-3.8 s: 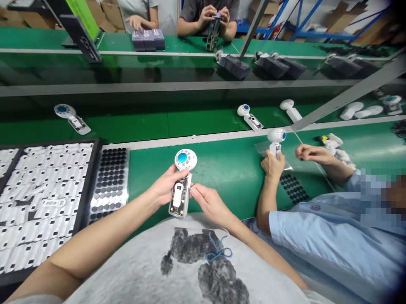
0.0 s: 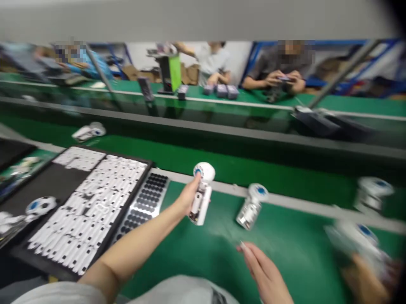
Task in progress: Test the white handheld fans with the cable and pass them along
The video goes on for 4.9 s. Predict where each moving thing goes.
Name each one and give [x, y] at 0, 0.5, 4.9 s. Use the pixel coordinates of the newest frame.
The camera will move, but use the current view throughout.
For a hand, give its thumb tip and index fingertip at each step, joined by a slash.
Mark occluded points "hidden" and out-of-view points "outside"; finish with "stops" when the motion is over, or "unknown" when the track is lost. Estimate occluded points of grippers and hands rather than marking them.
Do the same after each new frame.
white handheld fan: [202, 193] [225, 240] [298, 200]
white handheld fan: [89, 131] [89, 131] [118, 133]
white charging cable: [242, 247] [239, 265] hidden
left hand: [199, 174]/[208, 187] [240, 231]/[234, 237] [132, 146]/[126, 143]
right hand: [243, 247]/[234, 248] [245, 272]/[236, 281] unknown

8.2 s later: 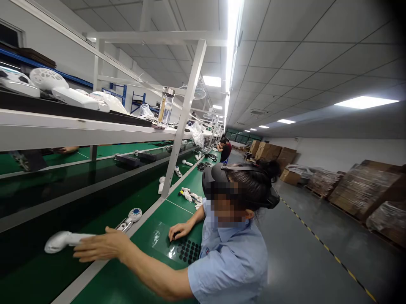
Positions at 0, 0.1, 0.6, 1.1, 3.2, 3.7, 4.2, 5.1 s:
white handheld fan: hidden hidden hidden outside [75, 298] stops
right hand: [89, 243]/[87, 248] [106, 239]/[99, 241] unknown

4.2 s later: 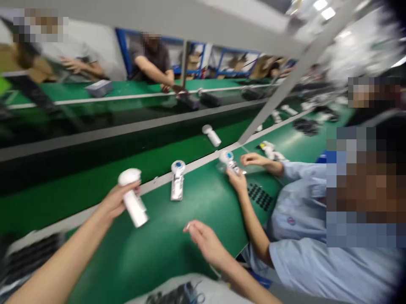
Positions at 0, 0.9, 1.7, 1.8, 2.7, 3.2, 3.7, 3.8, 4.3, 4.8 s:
white handheld fan: [133, 197] [143, 262] [158, 275] [155, 278] [148, 286] [152, 292] [147, 289] [147, 287] [150, 276] [156, 267]
white charging cable: [188, 227] [167, 273] [158, 293] [155, 297] [164, 287] [167, 288] [163, 286] [163, 285] [164, 279] [168, 280]
left hand: [140, 188]/[139, 188] [132, 230]/[154, 223] [144, 241]/[158, 247] [143, 242]/[160, 251] [142, 245]/[160, 259] [162, 252]/[163, 265] [156, 251]/[159, 264] [156, 251]/[159, 263] [155, 246]/[162, 255] [161, 252]/[165, 250]
right hand: [188, 229]/[183, 236] [169, 271]/[165, 286] [159, 299]/outside outside [165, 292]/outside [167, 293]/outside [162, 292]/outside [161, 291]/outside [163, 283]/[167, 301] [168, 281]/[176, 302]

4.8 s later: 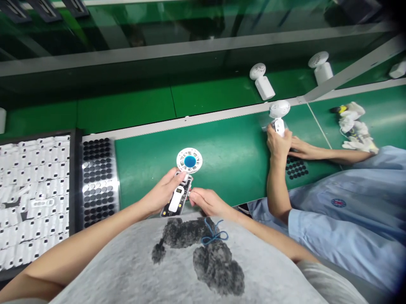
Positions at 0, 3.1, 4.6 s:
white handheld fan: [183, 181] [212, 128] [212, 128]
white handheld fan: hidden [207, 172] [186, 186]
left hand: [187, 173]/[190, 174] [189, 185]/[196, 178] [190, 175]/[188, 175]
right hand: [189, 194]/[192, 207] [203, 176]/[214, 157] [194, 192]/[196, 198]

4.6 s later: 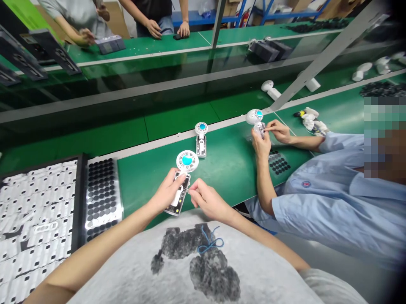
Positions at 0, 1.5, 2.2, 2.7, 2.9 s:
white handheld fan: [182, 182] [191, 142] [184, 141] stops
white handheld fan: hidden [23, 132] outside [80, 108] [163, 137]
white charging cable: [188, 191] [194, 186] [197, 176] [198, 169] [208, 166]
left hand: [185, 174]/[184, 177] [192, 142]/[189, 141] [29, 140]/[24, 145] [106, 140]/[104, 133] [160, 163]/[169, 155]

